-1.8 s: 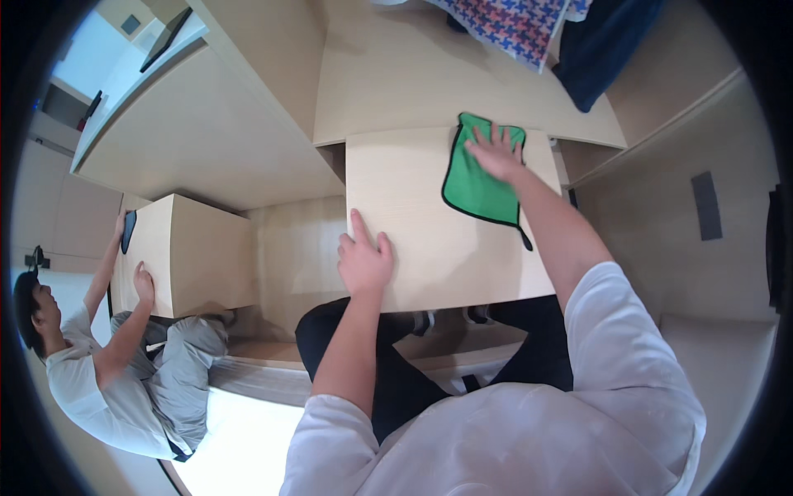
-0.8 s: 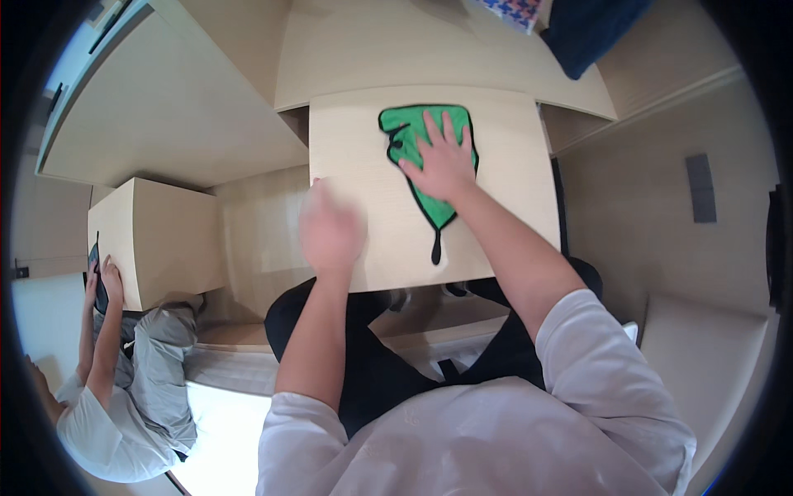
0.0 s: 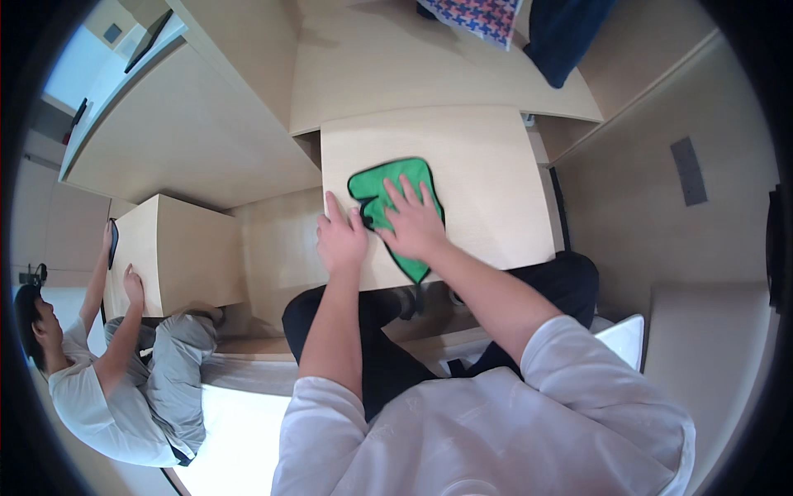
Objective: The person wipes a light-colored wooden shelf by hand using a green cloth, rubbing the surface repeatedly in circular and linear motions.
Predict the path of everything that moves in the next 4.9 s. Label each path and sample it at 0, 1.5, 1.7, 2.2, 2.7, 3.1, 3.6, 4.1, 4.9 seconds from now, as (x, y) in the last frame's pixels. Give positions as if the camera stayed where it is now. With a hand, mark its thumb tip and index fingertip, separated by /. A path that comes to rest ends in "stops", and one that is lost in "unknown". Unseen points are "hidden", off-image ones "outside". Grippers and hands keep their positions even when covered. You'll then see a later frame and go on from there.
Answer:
green cloth with black trim: (400, 208) (514, 160) (520, 211) (511, 220) (502, 139) (454, 148) (473, 234) (504, 167) (421, 241)
left hand: (355, 212)/(327, 195) (354, 220)/(324, 199) (351, 212)/(321, 193) (349, 222)/(323, 203) (357, 233)/(327, 212) (362, 229)/(329, 210) (357, 223)/(325, 205) (359, 232)/(323, 213) (322, 213)/(290, 209)
right hand: (381, 229)/(388, 207) (512, 141)/(527, 141) (521, 189)/(540, 186) (480, 226)/(500, 195) (473, 133)/(488, 114) (428, 154)/(438, 132) (445, 265)/(454, 235) (479, 164)/(497, 144) (401, 272)/(396, 233)

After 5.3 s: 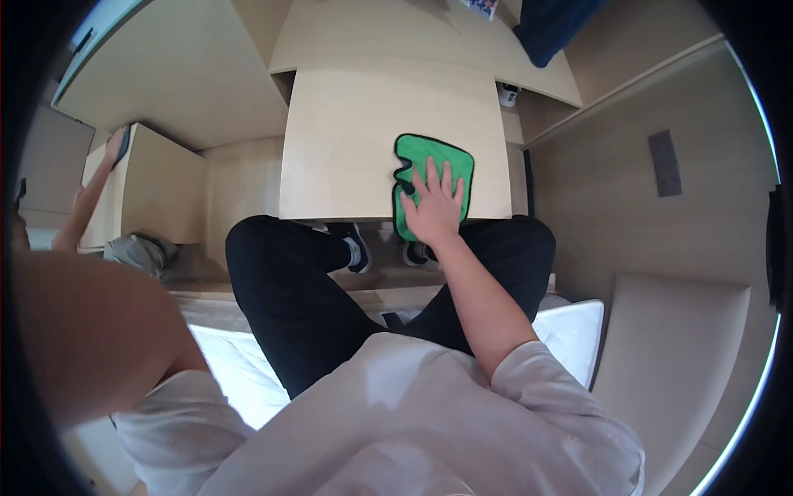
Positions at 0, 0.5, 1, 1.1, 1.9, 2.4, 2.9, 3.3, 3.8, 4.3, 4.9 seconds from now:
green cloth with black trim: (432, 185) (434, 152) (437, 122) (437, 122) (414, 178) (358, 90) (319, 154) (356, 191) (345, 174) (324, 108) (328, 187)
left hand: (60, 107)/(101, 35) (123, 156)/(130, 150) (116, 196)/(114, 190) (109, 194)/(107, 187) (305, 158)/(284, 159) (305, 157)/(288, 163) (288, 155)/(270, 150) (383, 226)/(374, 190) (377, 167)/(367, 130) (328, 66)/(306, 53) (367, 194)/(345, 157)
right hand: (402, 201)/(412, 173) (402, 151)/(421, 120) (404, 121)/(423, 93) (410, 119)/(429, 92) (383, 210)/(387, 172) (329, 99)/(333, 70) (299, 178)/(292, 145) (358, 219)/(349, 194) (461, 162)/(487, 145) (458, 163)/(487, 149) (467, 156)/(490, 143)

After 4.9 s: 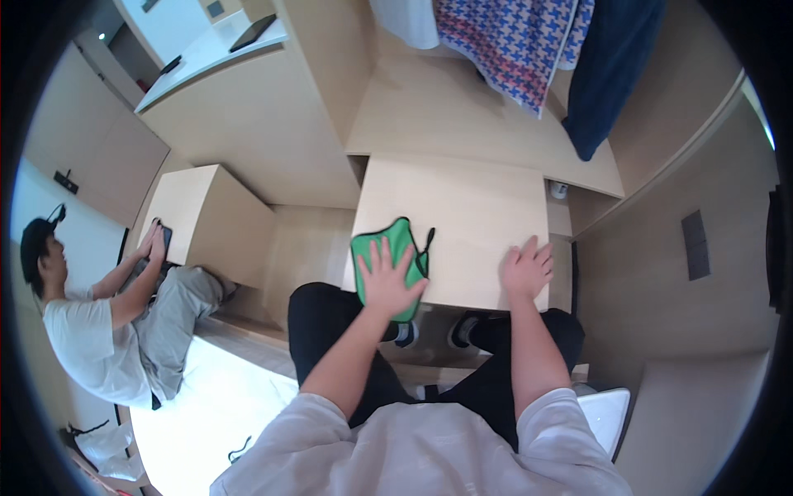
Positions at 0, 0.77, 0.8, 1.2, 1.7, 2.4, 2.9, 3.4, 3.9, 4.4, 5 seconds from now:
green cloth with black trim: (390, 268) (372, 180) (368, 178) (376, 186) (363, 278) (392, 185) (435, 218) (421, 272) (382, 178) (373, 196) (386, 272)
left hand: (424, 279)/(408, 243) (388, 168)/(365, 159) (380, 161)/(359, 156) (382, 172)/(363, 163) (382, 268)/(359, 247) (422, 181)/(403, 157) (461, 236)/(458, 199) (443, 280)/(443, 248) (391, 164)/(367, 156) (374, 182)/(357, 168) (415, 293)/(415, 261)
right hand: (515, 251)/(537, 238) (511, 267)/(535, 249) (508, 267)/(532, 248) (508, 264)/(532, 246) (517, 255)/(531, 240) (506, 266)/(530, 250) (509, 261)/(533, 246) (515, 259)/(535, 243) (510, 271)/(536, 252) (507, 268)/(533, 250) (516, 262)/(537, 245)

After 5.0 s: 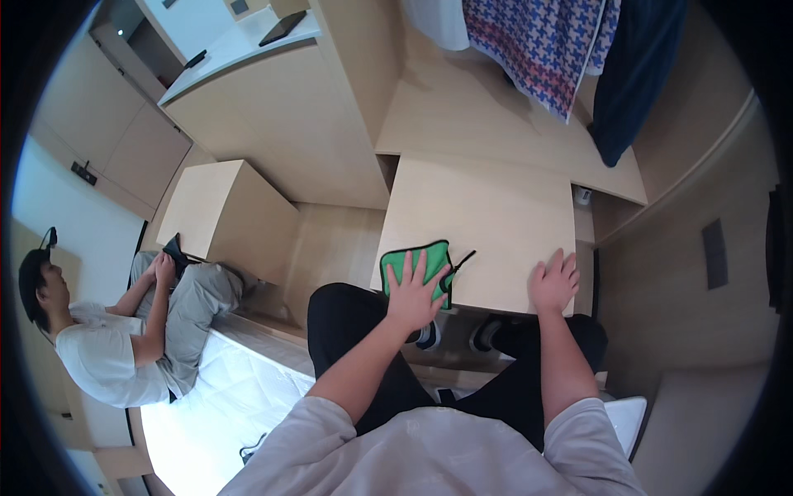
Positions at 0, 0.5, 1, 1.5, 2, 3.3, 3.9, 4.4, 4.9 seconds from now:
green cloth with black trim: (416, 274) (422, 201) (504, 200) (459, 260) (422, 254) (482, 180) (421, 248) (422, 254) (401, 164)
left hand: (444, 295)/(446, 264) (443, 202)/(438, 175) (526, 203)/(514, 178) (474, 263)/(465, 234) (424, 235)/(402, 207) (480, 159)/(472, 160) (440, 250)/(420, 219) (453, 257)/(428, 220) (403, 153)/(383, 144)
right hand: (543, 268)/(564, 251) (539, 276)/(562, 258) (535, 277)/(560, 259) (547, 270)/(563, 253) (552, 253)/(569, 242) (547, 254)/(571, 246) (550, 246)/(569, 239) (551, 249)/(571, 238) (544, 257)/(569, 246)

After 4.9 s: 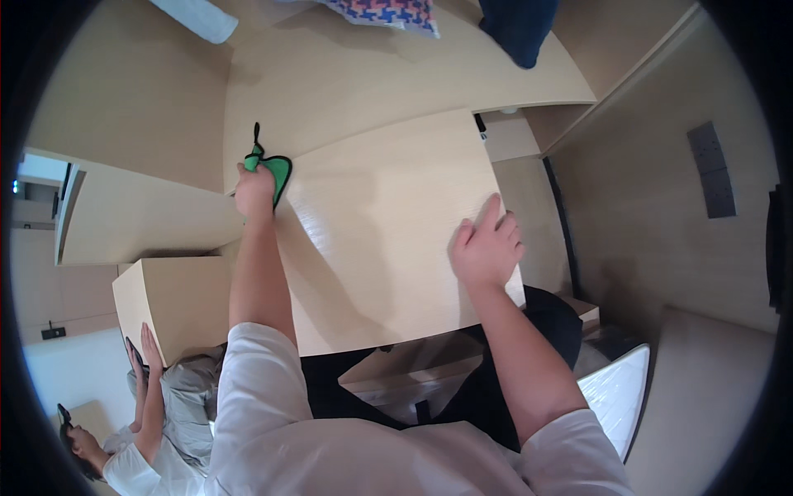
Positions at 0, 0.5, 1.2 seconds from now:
green cloth with black trim: (265, 177) (294, 296) (330, 228)
left hand: (259, 166)/(237, 166) (300, 285)/(267, 264) (357, 221)/(332, 182)
right hand: (468, 225)/(498, 197) (466, 207)/(491, 182) (474, 226)/(502, 198)

